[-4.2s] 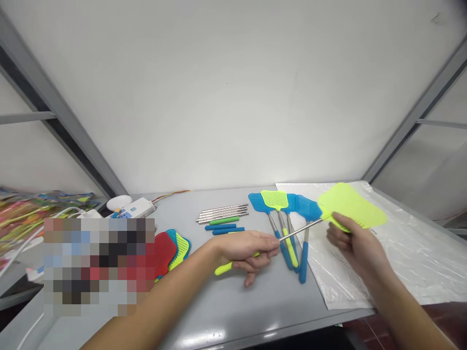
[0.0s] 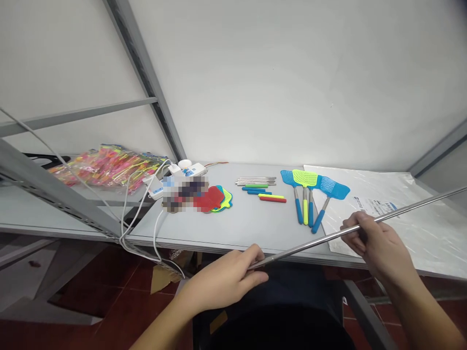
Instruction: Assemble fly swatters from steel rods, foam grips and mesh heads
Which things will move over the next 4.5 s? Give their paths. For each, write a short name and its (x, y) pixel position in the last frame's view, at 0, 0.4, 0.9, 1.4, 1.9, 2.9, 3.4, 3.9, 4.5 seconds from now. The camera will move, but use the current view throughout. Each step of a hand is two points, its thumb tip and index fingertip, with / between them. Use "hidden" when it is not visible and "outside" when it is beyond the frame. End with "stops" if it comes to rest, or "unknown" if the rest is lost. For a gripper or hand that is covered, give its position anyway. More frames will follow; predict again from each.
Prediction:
lime green fly swatter: (365, 224) (351, 225) (318, 181) (326, 177) (364, 149) (332, 201) (331, 185) (346, 154) (290, 174)
left hand: (266, 275)/(261, 269) (245, 258)/(241, 267) (252, 220)/(250, 234) (264, 218)/(262, 229) (298, 210)/(292, 224) (223, 219)/(221, 228) (211, 180)/(215, 186) (255, 185)/(254, 191) (212, 172)/(216, 184)
right hand: (359, 211)/(363, 242) (367, 207)/(355, 213) (301, 175)/(301, 197) (295, 180)/(291, 198) (343, 152)/(347, 165) (359, 190)/(359, 203) (340, 183)/(329, 185) (311, 153)/(289, 157) (324, 164)/(308, 166)

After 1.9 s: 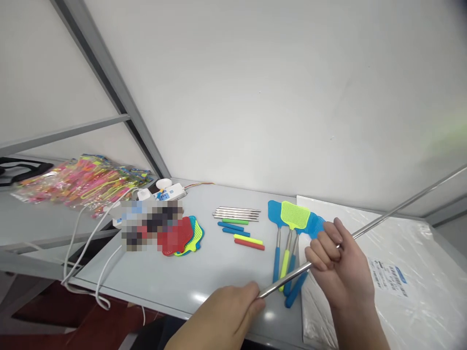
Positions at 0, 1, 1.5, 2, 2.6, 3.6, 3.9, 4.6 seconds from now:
lime green fly swatter: (361, 231) (301, 317) (299, 298) (330, 245) (258, 243) (258, 240) (281, 252) (307, 235)
left hand: (263, 298)/(252, 318) (167, 294)/(168, 300) (167, 232)/(172, 238) (219, 244)/(220, 248) (168, 224)/(174, 237) (209, 254)/(209, 264) (237, 269)/(244, 265) (288, 262)/(299, 240)
right hand: (333, 221)/(336, 246) (347, 293)/(344, 319) (320, 277)/(306, 276) (287, 226)/(262, 217) (308, 230)/(289, 226) (301, 226)/(297, 220) (318, 247)/(312, 241) (319, 261)/(314, 256)

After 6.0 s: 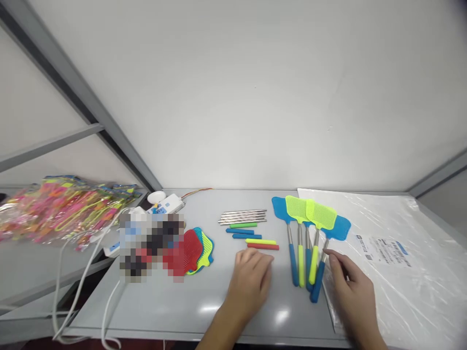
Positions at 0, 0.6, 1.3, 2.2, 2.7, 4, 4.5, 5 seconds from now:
red foam grip: (263, 247) (267, 263) (270, 274) (251, 275) (247, 285) hidden (242, 296) outside
telescopic steel rod: hidden (240, 215) (248, 204) (278, 279) (261, 283) (139, 307) (227, 271) (248, 278)
red mesh swatter head: (184, 253) (184, 253) (184, 253) (184, 253) (184, 253) (191, 280) (264, 266) (276, 310)
left hand: (267, 268)/(277, 265) (256, 274)/(259, 258) (266, 283)/(258, 281) (251, 282)/(246, 291) (249, 292)/(242, 302) (136, 327)/(147, 338) (244, 301)/(258, 266) (262, 325)/(268, 298)
right hand: (329, 258)/(324, 253) (255, 221)/(256, 223) (261, 204)/(261, 204) (304, 283)/(295, 273) (269, 279)/(270, 283) (214, 288)/(188, 292) (269, 305)/(265, 291) (279, 322)/(277, 294)

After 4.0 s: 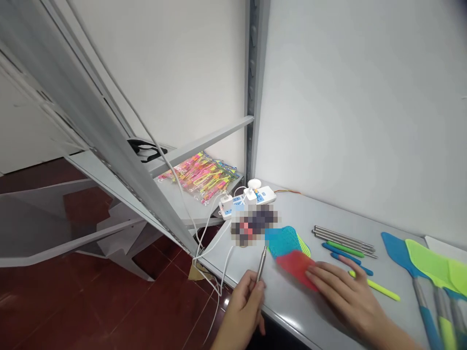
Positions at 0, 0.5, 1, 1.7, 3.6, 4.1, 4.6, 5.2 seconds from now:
red foam grip: hidden (414, 334) outside hidden hidden hidden hidden hidden
telescopic steel rod: (261, 265) (421, 294) (429, 315) outside (329, 222) (356, 239) (368, 249) (366, 249)
red mesh swatter head: (299, 268) (416, 307) outside hidden hidden (460, 244) (451, 250) (447, 250)
left hand: (263, 281)/(263, 294) outside/(438, 308) outside outside (325, 226)/(317, 232) (348, 244)/(339, 250) (354, 252)/(343, 256) (355, 253)/(345, 255)
right hand: (332, 291)/(309, 279) outside/(435, 342) outside unknown

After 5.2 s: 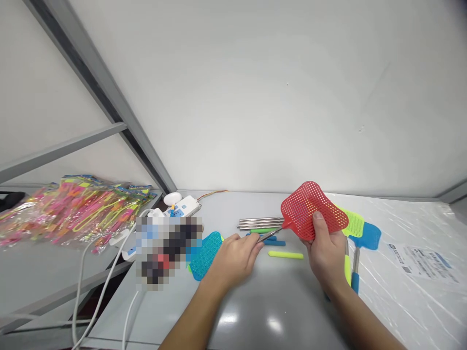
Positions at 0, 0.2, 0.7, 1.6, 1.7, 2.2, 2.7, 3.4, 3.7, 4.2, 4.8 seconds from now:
telescopic steel rod: (268, 235) (270, 237) (273, 237) (298, 288) (302, 295) (324, 340) (336, 317) (352, 287) (366, 284) (347, 274) (374, 280)
red mesh swatter head: (312, 212) (315, 211) (324, 211) (373, 286) (363, 283) (338, 260) (339, 257) (440, 212) outside outside outside
left hand: (260, 244)/(257, 248) (262, 246)/(259, 249) (267, 245)/(261, 252) (347, 332)/(340, 345) (353, 336)/outside (337, 303)/(341, 327) (335, 305)/(334, 334) (329, 316)/outside (320, 326)/outside (301, 314)/(290, 346) (287, 322)/outside
right hand: (317, 213)/(310, 208) (315, 215)/(308, 210) (319, 216)/(317, 219) (364, 305)/(351, 300) (354, 308)/(357, 330) (338, 296)/(324, 303) (340, 286)/(325, 288) (374, 255)/(357, 259) (421, 230)/(401, 236) (363, 262)/(348, 266) (384, 262)/(364, 266)

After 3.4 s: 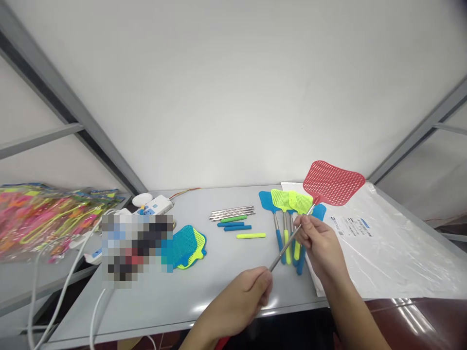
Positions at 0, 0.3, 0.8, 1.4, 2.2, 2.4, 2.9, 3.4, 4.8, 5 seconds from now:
red foam grip: (221, 343) hidden hidden hidden hidden hidden (216, 275) (169, 283) (190, 266) (206, 258)
telescopic steel rod: (286, 246) (293, 241) (283, 237) (299, 237) (314, 231) (318, 227) (321, 225) (307, 233) (243, 252) (249, 247)
red mesh swatter head: (333, 183) (354, 171) (348, 173) (397, 169) (406, 164) hidden hidden hidden (307, 237) (304, 235)
left hand: (269, 270)/(266, 297) (263, 279)/(258, 309) (250, 274)/(242, 300) (238, 282)/(229, 309) (239, 277)/(237, 302) (234, 276)/(234, 295) (219, 271)/(223, 284) (166, 285)/(172, 284) (186, 251)/(191, 262) (194, 248)/(204, 256)
right hand: (298, 219)/(292, 226) (324, 197)/(316, 204) (292, 226)/(286, 233) (306, 224)/(296, 231) (315, 224)/(309, 230) (331, 217)/(323, 224) (292, 236)/(288, 236) (332, 218)/(325, 222) (286, 234)/(288, 252) (288, 230)/(290, 251)

